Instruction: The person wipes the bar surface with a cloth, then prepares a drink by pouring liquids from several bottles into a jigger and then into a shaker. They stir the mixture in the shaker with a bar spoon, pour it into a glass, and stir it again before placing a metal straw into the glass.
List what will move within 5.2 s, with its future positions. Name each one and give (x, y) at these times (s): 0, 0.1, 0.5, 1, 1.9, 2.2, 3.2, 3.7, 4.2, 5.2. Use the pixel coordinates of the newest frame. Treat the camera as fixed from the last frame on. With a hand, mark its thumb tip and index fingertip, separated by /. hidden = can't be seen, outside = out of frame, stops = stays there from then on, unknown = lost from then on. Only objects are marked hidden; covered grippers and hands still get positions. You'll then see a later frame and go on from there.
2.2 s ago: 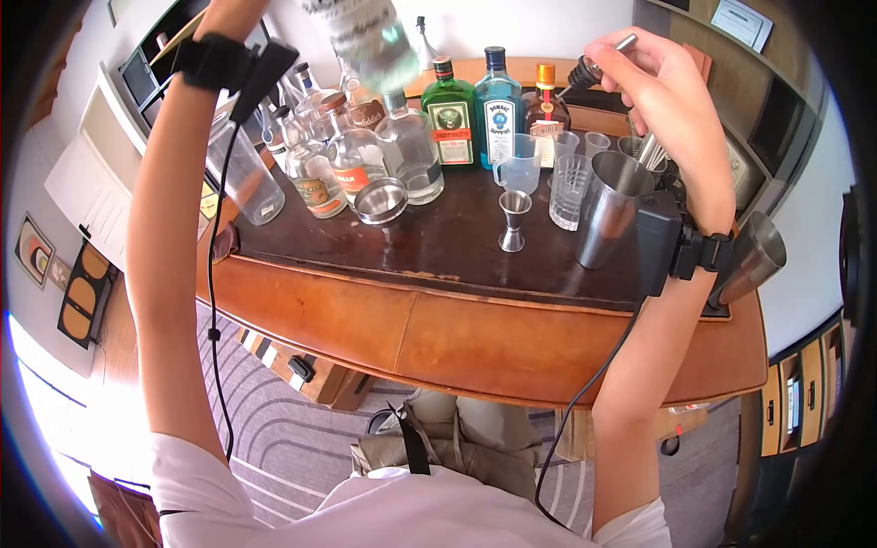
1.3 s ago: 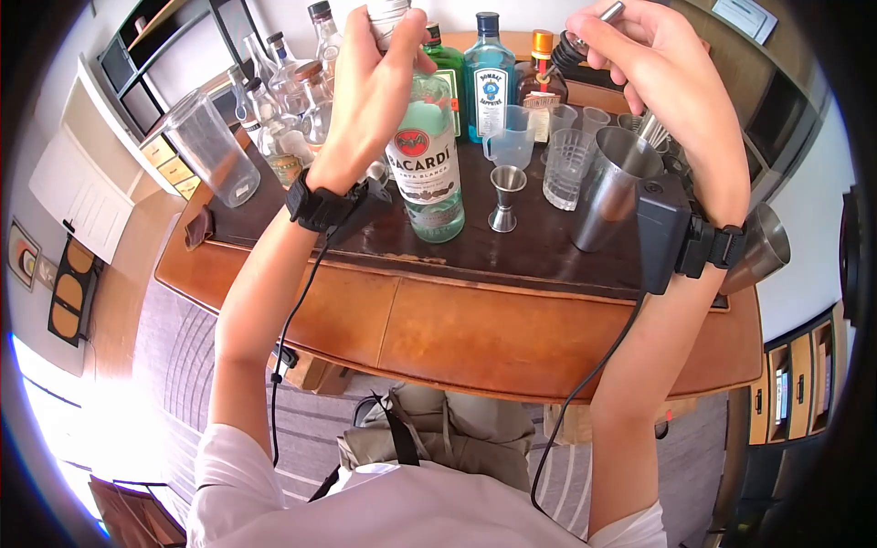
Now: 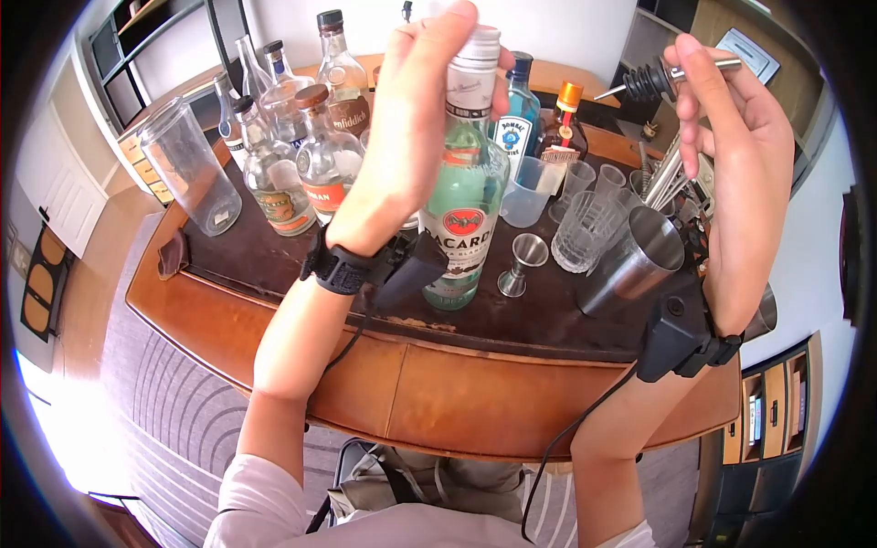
white screw cap: (478, 45) (480, 43) (484, 36) (483, 35) (464, 21) (461, 23) (471, 9) (405, 8) (439, 36) (264, 218)
metal pour spout with black stopper: (663, 78) (656, 80) (654, 84) (647, 89) (643, 39) (625, 36) (626, 33) outside (489, 17) (486, 22)
left hand: (446, 6)/(494, 37) (438, 7)/(505, 33) (477, 26)/(505, 35) (483, 26)/(505, 31) (473, 15)/(496, 11) (502, 38)/(475, 9) outside/(506, 6) outside/(435, 13) (419, 18)/(462, 42) (281, 216)/(262, 210)
right hand: (682, 44)/(664, 56) (672, 46)/(653, 60) (674, 39)/(651, 54) (670, 51)/(652, 64) outside/(649, 16) outside/(629, 7) outside/(637, 12) outside outside/(494, 27) (735, 58)/(694, 61)

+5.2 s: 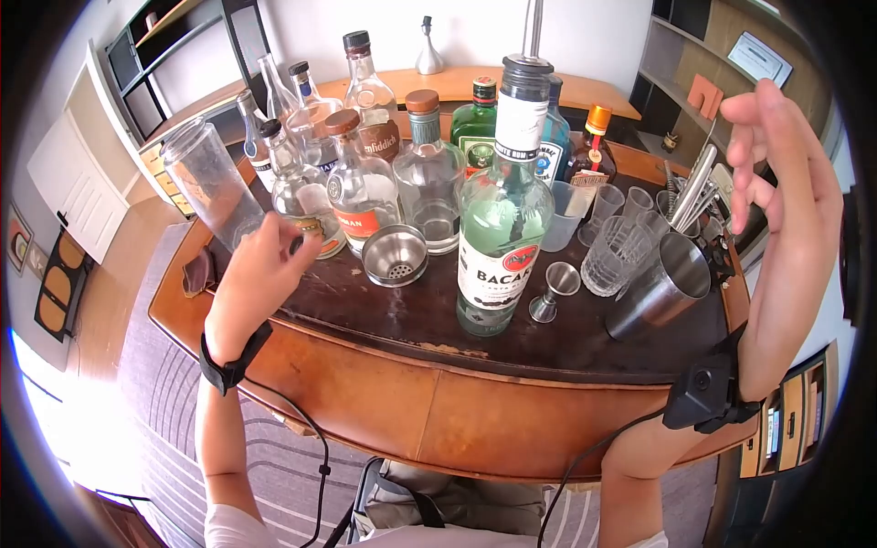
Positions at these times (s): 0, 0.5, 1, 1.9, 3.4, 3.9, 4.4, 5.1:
Bacardi rum bottle: (503, 230) (503, 230) (503, 230) (541, 244) (379, 288) (384, 280) (395, 276) (393, 274)
white screw cap: (296, 245) (297, 286) (304, 293) stops
metal pour spout with black stopper: (529, 58) (529, 58) (529, 58) (640, 107) (543, 283) stops
left hand: (314, 244)/(293, 237) (307, 296)/(291, 280) (456, 302)/(395, 219) (544, 299)/(487, 216) (351, 310)/(385, 240) (348, 302)/(395, 236) (350, 293)/(408, 228) (351, 292)/(406, 226)
right hand: (771, 104)/(731, 102) (610, 270)/(624, 273) (569, 340)/(576, 325) (539, 349)/(547, 295) (554, 352)/(556, 302) stops

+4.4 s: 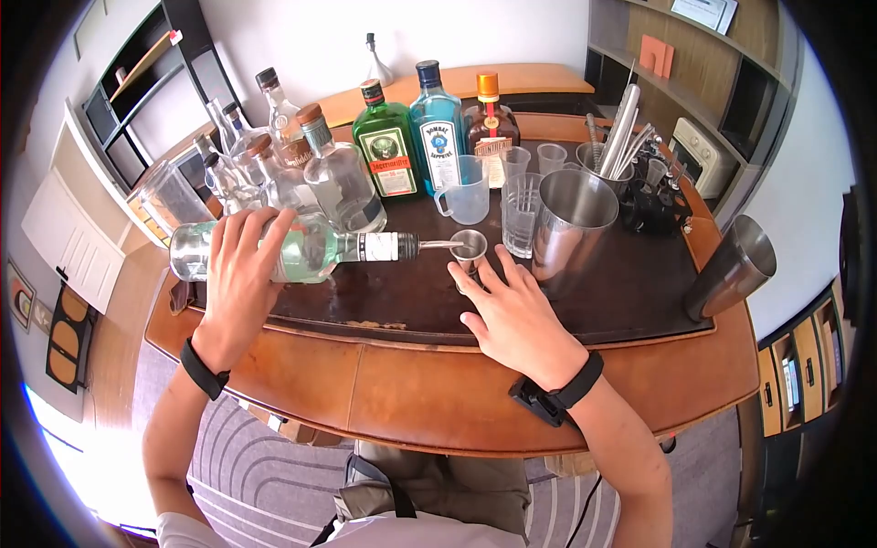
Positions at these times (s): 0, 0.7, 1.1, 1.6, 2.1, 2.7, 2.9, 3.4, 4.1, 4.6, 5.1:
Bacardi rum bottle: (284, 251) (282, 248) (281, 249) (280, 250) (290, 268) (308, 270) (305, 245) (341, 214) (357, 205) stops
metal pour spout with black stopper: (419, 245) (417, 243) (415, 243) (414, 244) (421, 244) (420, 203) (367, 128) (275, 66) (311, 62) stops
steel jigger: (467, 256) (467, 256) (467, 256) (467, 256) (467, 256) (467, 256) (467, 256) (467, 256) (476, 258) (489, 217) (547, 185)
left hand: (268, 275)/(289, 211) (269, 274)/(288, 211) (267, 273)/(288, 211) (267, 275)/(287, 212) (281, 294)/(293, 228) (308, 302)/(292, 233) (320, 287)/(278, 221) (385, 219)/(342, 179) (402, 217)/(345, 176) stops

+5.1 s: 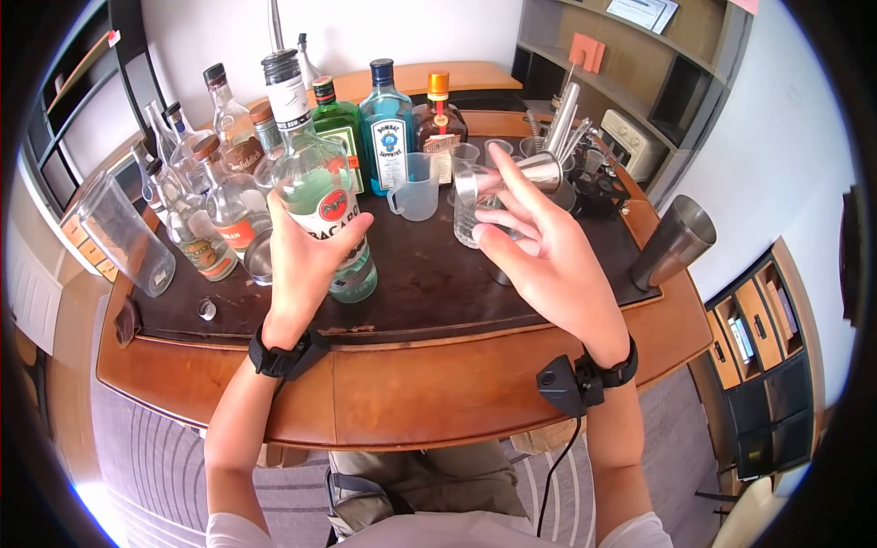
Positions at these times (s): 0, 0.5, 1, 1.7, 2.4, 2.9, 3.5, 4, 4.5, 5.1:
Bacardi rum bottle: (323, 203) (319, 205) (315, 204) (311, 207) (312, 209) (312, 206) (316, 208) (301, 216) stops
white screw cap: (207, 310) (207, 310) (207, 310) (207, 310) (207, 310) (207, 310) (207, 310) (204, 313) (201, 316) (244, 189)
steel jigger: (510, 178) (524, 157) (520, 158) (416, 225) (405, 251) (410, 254) (391, 248) (404, 273) stops
left hand: (366, 219)/(307, 180) (367, 219)/(306, 179) (366, 219)/(304, 177) (366, 217)/(306, 179) (366, 218)/(305, 177) (367, 219)/(304, 180) (360, 244)/(299, 193) (224, 269)/(191, 243) (210, 322)/(203, 305) (272, 228)/(247, 168)
right hand: (480, 231)/(497, 150) (514, 212)/(532, 148) (495, 229)/(516, 132) (430, 276)/(401, 231) (409, 267)/(411, 238) (407, 266)/(423, 245) (409, 309)/(392, 243) (406, 326)/(405, 259) (418, 364)/(418, 294) (221, 196)/(249, 223)

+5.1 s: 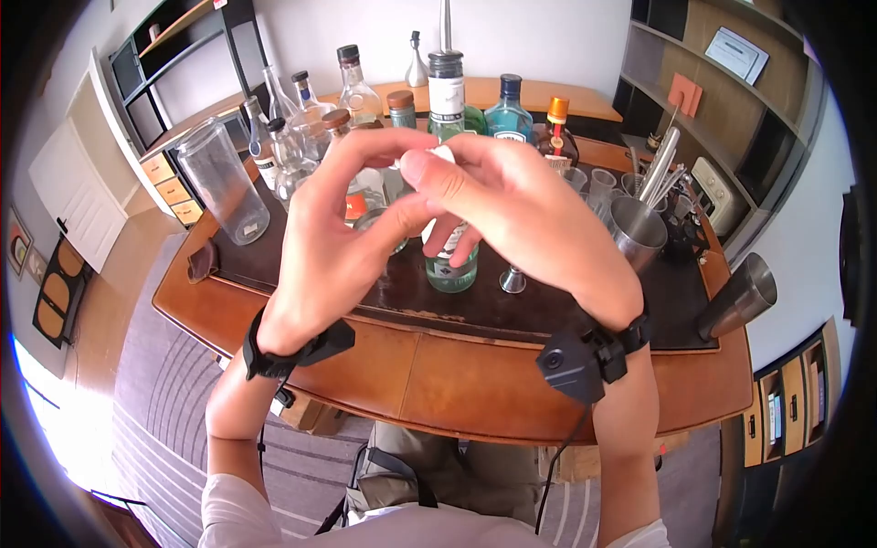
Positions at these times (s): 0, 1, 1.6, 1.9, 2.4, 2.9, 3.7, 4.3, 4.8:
white screw cap: (436, 162) (420, 170) (420, 169) (425, 170) (424, 166) (423, 169) (457, 130) (415, 50) (423, 63)
metal pour spout with black stopper: (445, 51) (447, 51) (445, 49) (448, 46) (453, 43) outside (351, 97) (334, 174) (341, 186)
left hand: (432, 202)/(416, 145) (460, 50)/(462, 53) (463, 42)/(463, 45) (464, 41)/(465, 40) (465, 40)/(472, 33) outside (339, 64)/(365, 69) (316, 153)/(339, 149) (325, 166)/(345, 163)
right hand: (407, 162)/(407, 193) (401, 199)/(427, 168) (405, 197)/(425, 166) (406, 196)/(427, 165) (407, 192)/(427, 167) (404, 198)/(427, 165) (440, 157)/(469, 130) (428, 60)/(432, 31) (433, 62)/(442, 50)

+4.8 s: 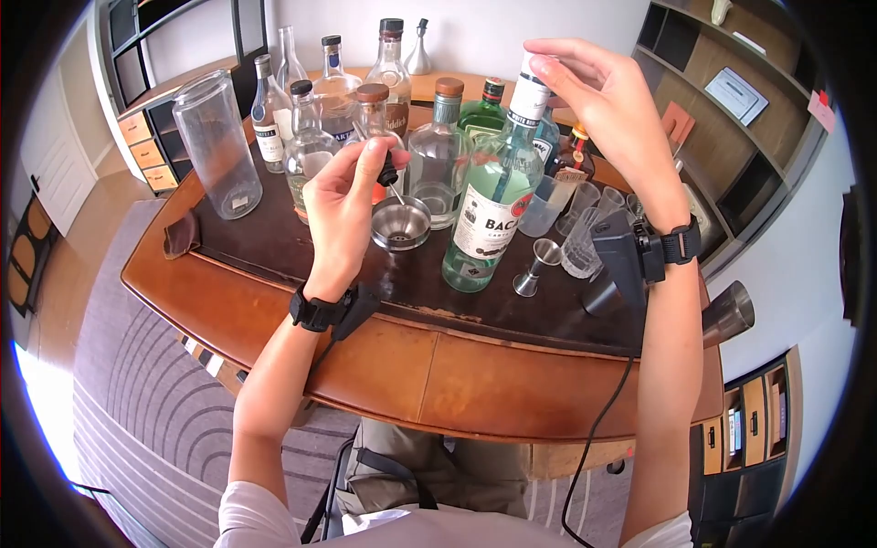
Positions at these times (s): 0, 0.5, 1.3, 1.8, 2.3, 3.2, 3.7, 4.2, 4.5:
Bacardi rum bottle: (496, 199) (496, 199) (496, 199) (495, 200) (495, 201) (498, 203) (502, 205) (497, 202) (554, 92)
white screw cap: (539, 64) (526, 65) (528, 66) (544, 72) (545, 73) (548, 76) (555, 80) (540, 75) outside
metal pour spout with black stopper: (386, 169) (392, 176) (395, 180) (397, 181) (399, 183) (399, 187) stops
left hand: (377, 143)/(391, 143) (385, 152)/(398, 152) (387, 156)/(403, 154) (389, 159)/(404, 155) (396, 162)/(405, 158) (396, 162)/(409, 161) (399, 165)/(409, 162) (392, 164)/(404, 162) (388, 165)/(399, 162)
right hand: (533, 64)/(529, 52) (533, 58)/(521, 42) (543, 50)/(506, 60) (536, 50)/(500, 80) (542, 52)/(506, 73) (534, 53)/(501, 73) (535, 57)/(508, 80) (500, 100)/(520, 107) outside

